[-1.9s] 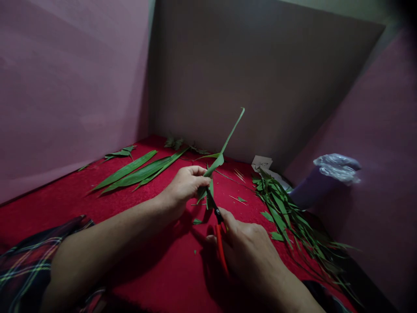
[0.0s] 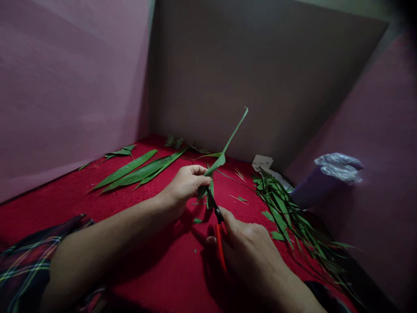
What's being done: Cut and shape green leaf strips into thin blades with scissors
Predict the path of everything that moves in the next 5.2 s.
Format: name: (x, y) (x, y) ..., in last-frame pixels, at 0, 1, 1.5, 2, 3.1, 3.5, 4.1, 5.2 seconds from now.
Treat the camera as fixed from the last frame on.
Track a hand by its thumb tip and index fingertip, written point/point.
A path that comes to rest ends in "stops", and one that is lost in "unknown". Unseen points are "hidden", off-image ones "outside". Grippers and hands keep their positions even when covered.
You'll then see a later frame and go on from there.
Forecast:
right hand: (219, 233)/(217, 212) (223, 234)/(218, 214) (223, 236)/(218, 213) (225, 238)/(218, 213) (228, 238)/(218, 211) (222, 234)/(218, 211) (229, 239)/(218, 213) (227, 240)/(217, 213)

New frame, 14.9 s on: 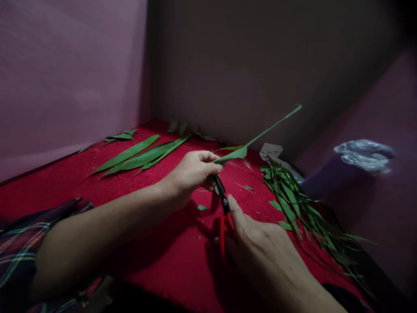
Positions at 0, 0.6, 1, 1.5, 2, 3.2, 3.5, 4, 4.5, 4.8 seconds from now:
split green leaf with thin midrib: (228, 157) (228, 159) (227, 157) (219, 146) (210, 145) (220, 162) (222, 165) (231, 169) (227, 170) (222, 171)
scissors with red and yellow handles: (224, 217) (223, 218) (222, 218) (228, 215) (257, 198) hidden hidden (265, 196) stops
left hand: (223, 170)/(223, 167) (222, 172)/(222, 169) (223, 171)/(220, 169) (216, 163)/(213, 161) (213, 158)/(213, 158) (228, 172)/(219, 176) (229, 177)/(219, 183) (234, 183)/(221, 192) (227, 172)/(218, 181) (222, 169)/(212, 177)
right hand: (239, 233)/(226, 200) (231, 233)/(223, 202) (231, 231)/(225, 197) (225, 226)/(228, 206) (247, 194)/(258, 186) (237, 157)/(235, 157) (240, 162)/(234, 165) (230, 169)/(231, 168) (226, 169)/(225, 171) (220, 171)/(219, 171)

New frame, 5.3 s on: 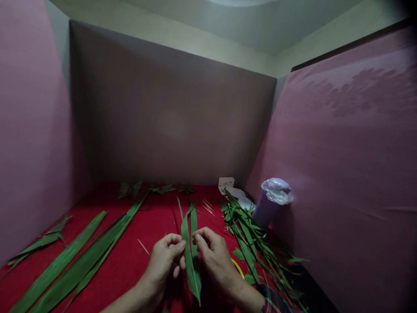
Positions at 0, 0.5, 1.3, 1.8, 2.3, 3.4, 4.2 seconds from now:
split green leaf with thin midrib: (190, 248) (187, 247) (189, 244) (191, 242) (193, 241) (191, 236) (188, 247)
thin green leaf strip: hidden hidden hidden hidden (211, 214) (245, 155) hidden
left hand: (187, 239)/(183, 248) (186, 236)/(182, 245) (189, 238)/(185, 251) (190, 241)/(185, 253) (191, 244)/(184, 258) (187, 243)/(180, 253) (185, 234)/(182, 244)
right hand: (196, 235)/(193, 243) (189, 238)/(190, 244) (190, 239)/(193, 251) (201, 226)/(199, 238) (227, 197)/(228, 204) (282, 134)/(278, 137) (203, 228)/(204, 237)

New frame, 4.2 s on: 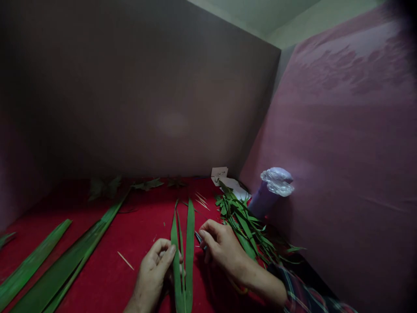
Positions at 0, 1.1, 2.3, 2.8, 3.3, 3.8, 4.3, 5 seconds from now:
split green leaf with thin midrib: (182, 258) (182, 257) (183, 258) (186, 248) (184, 248) (182, 245) (180, 247) (177, 260)
left hand: (178, 243)/(175, 254) (179, 248)/(177, 253) (180, 249)/(172, 246) (191, 261)/(189, 254) (185, 257)/(184, 257) (186, 254)/(184, 258) (184, 255)/(180, 259) (179, 254)/(180, 254)
right hand: (199, 232)/(201, 243) (194, 273)/(202, 258) (186, 292)/(192, 260) (191, 278)/(197, 253) (194, 266)/(198, 251) (193, 272)/(195, 253) (192, 268)/(190, 261) (187, 292)/(187, 277)

